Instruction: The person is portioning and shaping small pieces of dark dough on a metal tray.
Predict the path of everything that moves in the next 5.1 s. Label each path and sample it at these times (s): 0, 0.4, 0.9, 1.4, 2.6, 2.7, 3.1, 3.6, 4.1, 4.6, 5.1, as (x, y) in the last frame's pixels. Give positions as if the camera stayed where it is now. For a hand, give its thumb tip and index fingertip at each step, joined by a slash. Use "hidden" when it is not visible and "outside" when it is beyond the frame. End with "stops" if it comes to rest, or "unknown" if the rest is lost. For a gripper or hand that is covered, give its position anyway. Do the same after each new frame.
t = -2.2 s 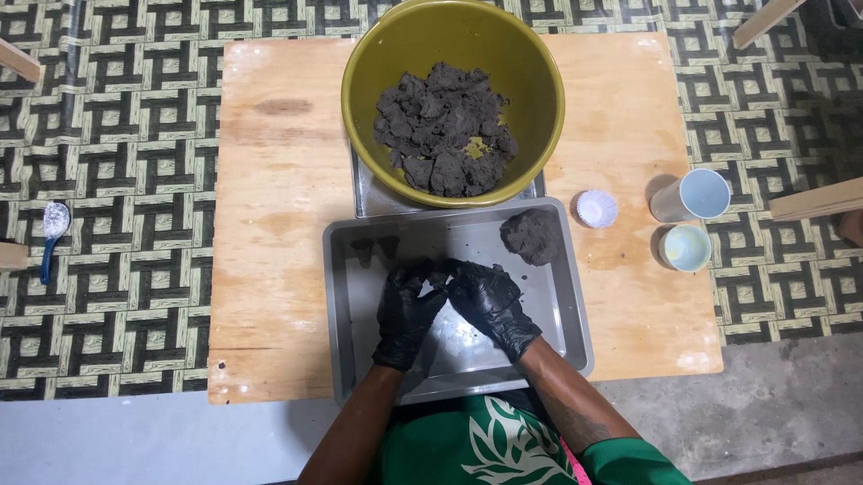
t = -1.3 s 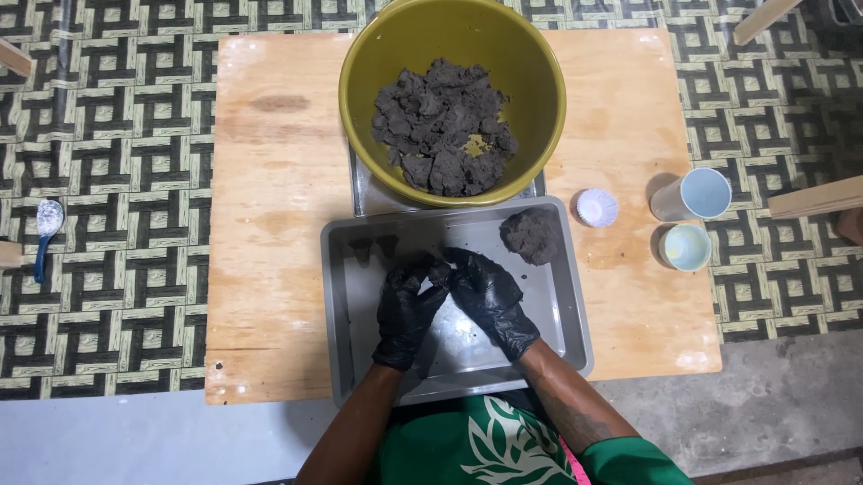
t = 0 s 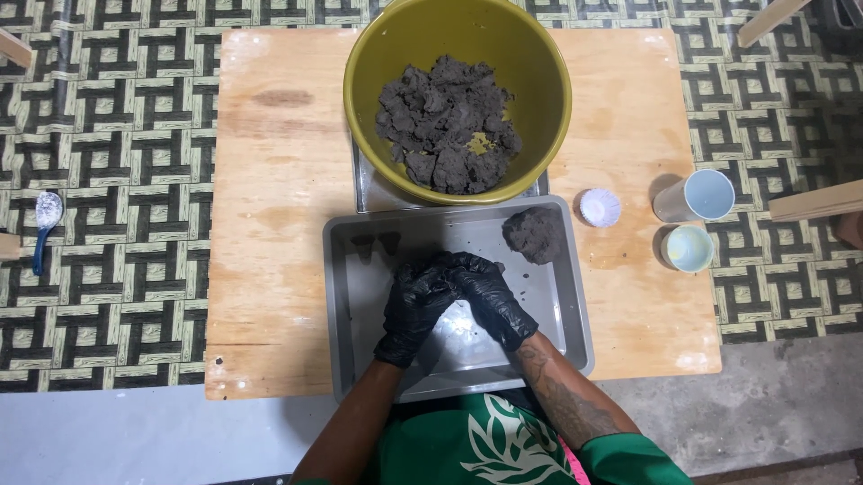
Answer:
small dark dough piece: (445, 273) (450, 274) (451, 272) (446, 271) (446, 259) (446, 256) (462, 249) (462, 255) stops
small black outline dough cutter: hidden hidden (443, 276) hidden (419, 255) (419, 255) (444, 271) (459, 286) stops
left hand: (460, 274)/(446, 257) (456, 281)/(443, 262) (461, 280)/(445, 259) (447, 276)/(436, 258) (422, 261)/(410, 244) (422, 262)/(408, 244) (456, 287)/(436, 259) (453, 268)/(448, 248) (465, 276)/(460, 266) (459, 266)/(447, 246) (466, 268)/(455, 248)
right hand: (463, 277)/(461, 272) (464, 277)/(466, 271) (467, 272)/(466, 265) (459, 285)/(457, 276) (456, 268)/(446, 253) (458, 263)/(448, 251) (477, 244)/(473, 224) (476, 250)/(474, 227) (471, 244)/(464, 228) (474, 247)/(468, 233) (458, 262)/(460, 241)

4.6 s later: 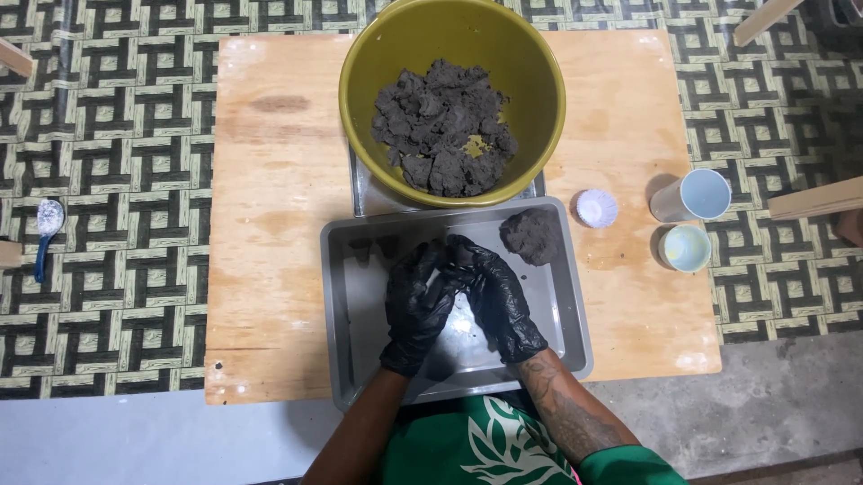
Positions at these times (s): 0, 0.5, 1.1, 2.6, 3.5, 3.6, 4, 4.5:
small dark dough piece: (458, 259) (454, 263) (456, 262) (442, 278) (411, 246) stops
left hand: (454, 272)/(442, 253) (462, 273)/(450, 254) (469, 268)/(460, 258) (440, 279)/(445, 294) (415, 282)/(407, 274) (420, 280)/(412, 277) (430, 279)/(416, 275) (439, 285)/(421, 283)
right hand: (470, 253)/(463, 239) (453, 268)/(456, 247) (469, 262)/(463, 248) (428, 277)/(432, 264) (446, 276)/(455, 263) (447, 278)/(452, 259) (428, 277)/(430, 257) (428, 278)/(433, 258)

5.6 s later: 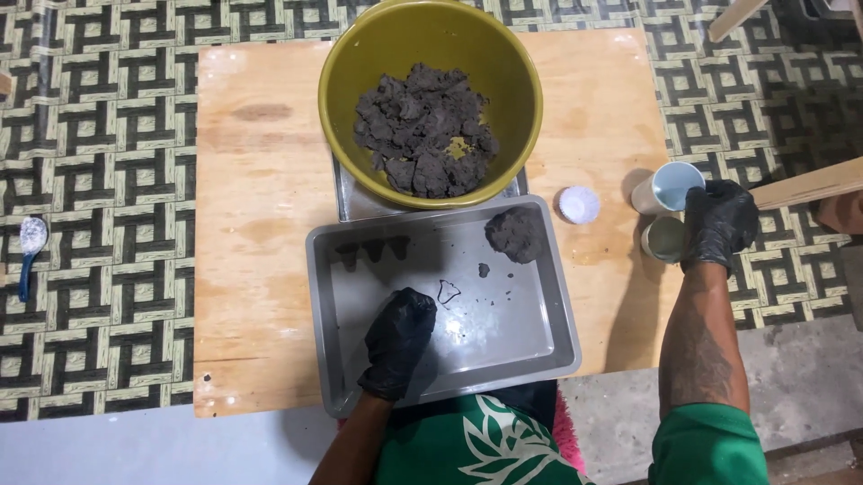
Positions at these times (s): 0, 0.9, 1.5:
tall light blue cup: (669, 189) (427, 286) (427, 284)
left hand: (428, 303)/(422, 315) (401, 261)/(427, 260) (402, 273)/(408, 254)
right hand: (700, 194)/(699, 188) (450, 274)/(469, 277) (449, 314)/(451, 306)

